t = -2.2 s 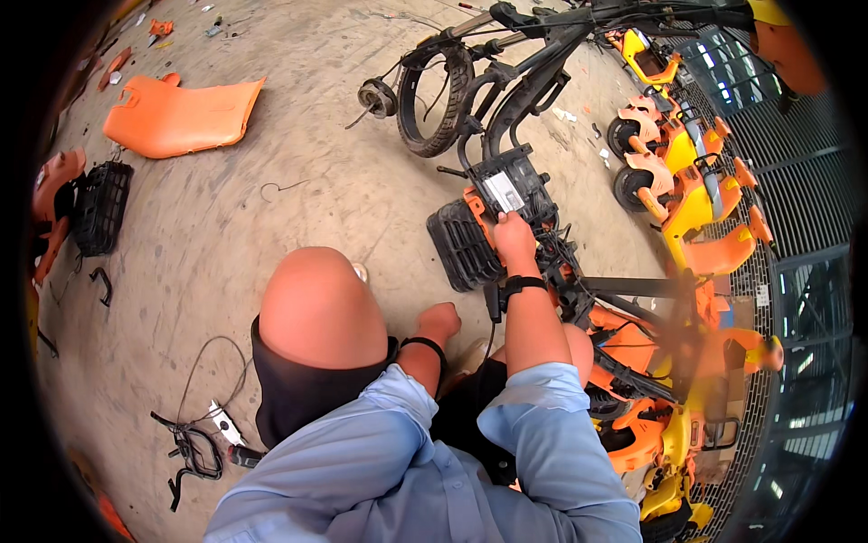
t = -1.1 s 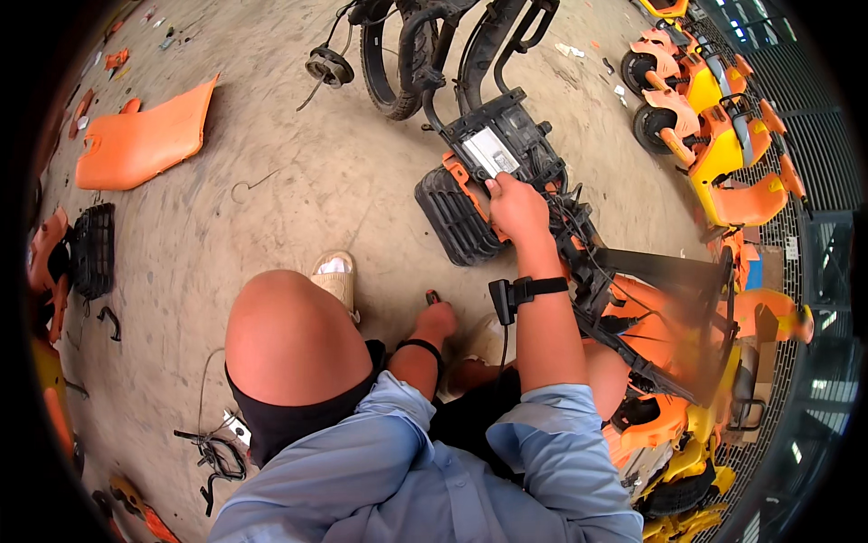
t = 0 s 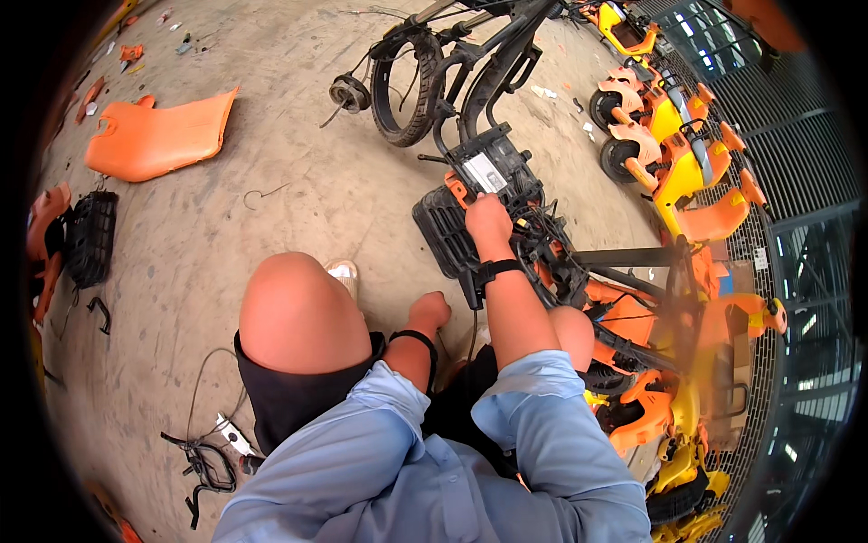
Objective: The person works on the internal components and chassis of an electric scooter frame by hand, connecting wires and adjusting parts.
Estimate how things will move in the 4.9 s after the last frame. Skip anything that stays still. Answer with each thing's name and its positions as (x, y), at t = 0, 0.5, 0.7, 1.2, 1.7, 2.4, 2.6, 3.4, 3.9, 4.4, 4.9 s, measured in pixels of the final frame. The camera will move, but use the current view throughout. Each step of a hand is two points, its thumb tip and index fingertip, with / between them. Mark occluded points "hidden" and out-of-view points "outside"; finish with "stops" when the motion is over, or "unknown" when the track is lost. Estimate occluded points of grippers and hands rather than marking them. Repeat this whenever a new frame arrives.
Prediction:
left hand: (445, 306)/(440, 305) (437, 323)/(433, 323) (438, 324)/(433, 324) (439, 318)/(435, 318) (460, 310)/(459, 310) (443, 327)/(440, 328) (442, 329)/(439, 329) (455, 307)/(453, 304) (441, 319)/(437, 316) (439, 324)/(435, 325) (439, 316)/(435, 316)

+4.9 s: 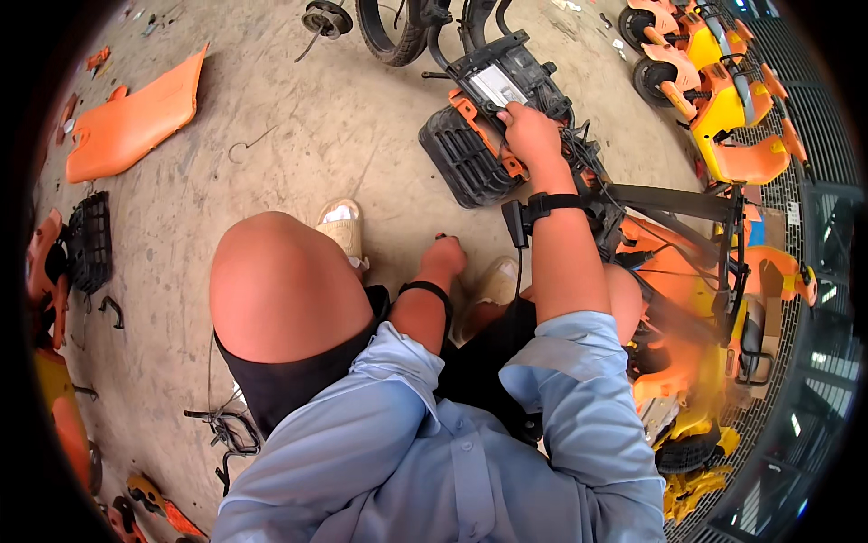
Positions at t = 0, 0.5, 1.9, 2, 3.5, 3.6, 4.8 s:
small dark metal wrench: (496, 114) (497, 116) (506, 114) (505, 114) (586, 81) (603, 75) hidden
left hand: (458, 253)/(454, 252) (477, 247)/(474, 243) (457, 250)/(453, 247) (458, 249)/(455, 245) (475, 198)/(464, 212) (481, 182)/(471, 199) unknown
right hand: (504, 114)/(514, 123) (502, 121)/(515, 127) (509, 119)/(520, 115) (506, 123)/(518, 116) (563, 78)/(566, 97) (574, 73)/(574, 92) unknown

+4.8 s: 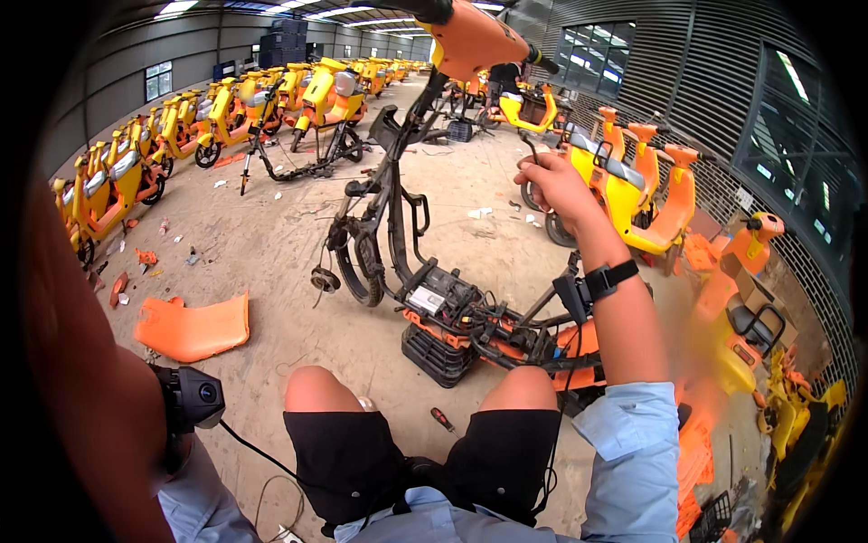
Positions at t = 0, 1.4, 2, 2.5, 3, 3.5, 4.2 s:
small dark metal wrench: (530, 149) (489, 256) (449, 312) (439, 323) (439, 321) (442, 324) (453, 318)
right hand: (528, 167)/(523, 172) (496, 265)/(495, 272) (460, 314)/(459, 316) (445, 328)/(449, 328) (447, 328)/(451, 327) (447, 331)/(450, 329) (457, 322)/(459, 321)

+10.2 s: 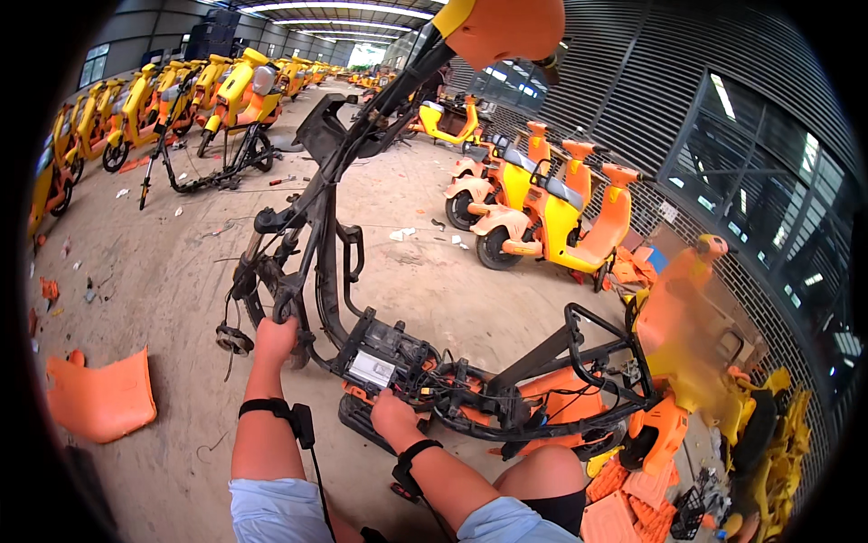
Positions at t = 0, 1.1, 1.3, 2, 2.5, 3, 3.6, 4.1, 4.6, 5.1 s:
right hand: (377, 397)/(388, 402) (386, 396)/(394, 393) (387, 392)/(395, 389) (379, 401)/(391, 403) (371, 404)/(379, 408) (386, 397)/(391, 394) (392, 390)/(390, 386) (382, 403)/(395, 402) (388, 388)/(397, 391) (394, 388)/(396, 387)

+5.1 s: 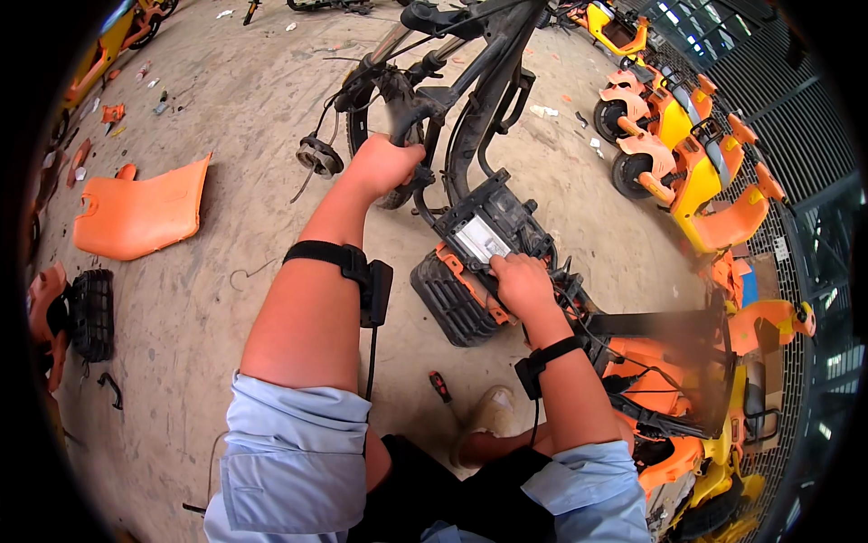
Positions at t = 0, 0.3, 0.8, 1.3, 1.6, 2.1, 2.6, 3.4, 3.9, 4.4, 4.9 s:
right hand: (497, 273)/(501, 273) (491, 278)/(500, 278) (473, 296)/(484, 290) (485, 279)/(492, 281) (497, 280)/(503, 281) (493, 277)/(503, 276) (467, 279)/(478, 285) (487, 273)/(499, 275) (488, 277)/(502, 287) (484, 280)/(496, 292) (496, 273)/(511, 276)

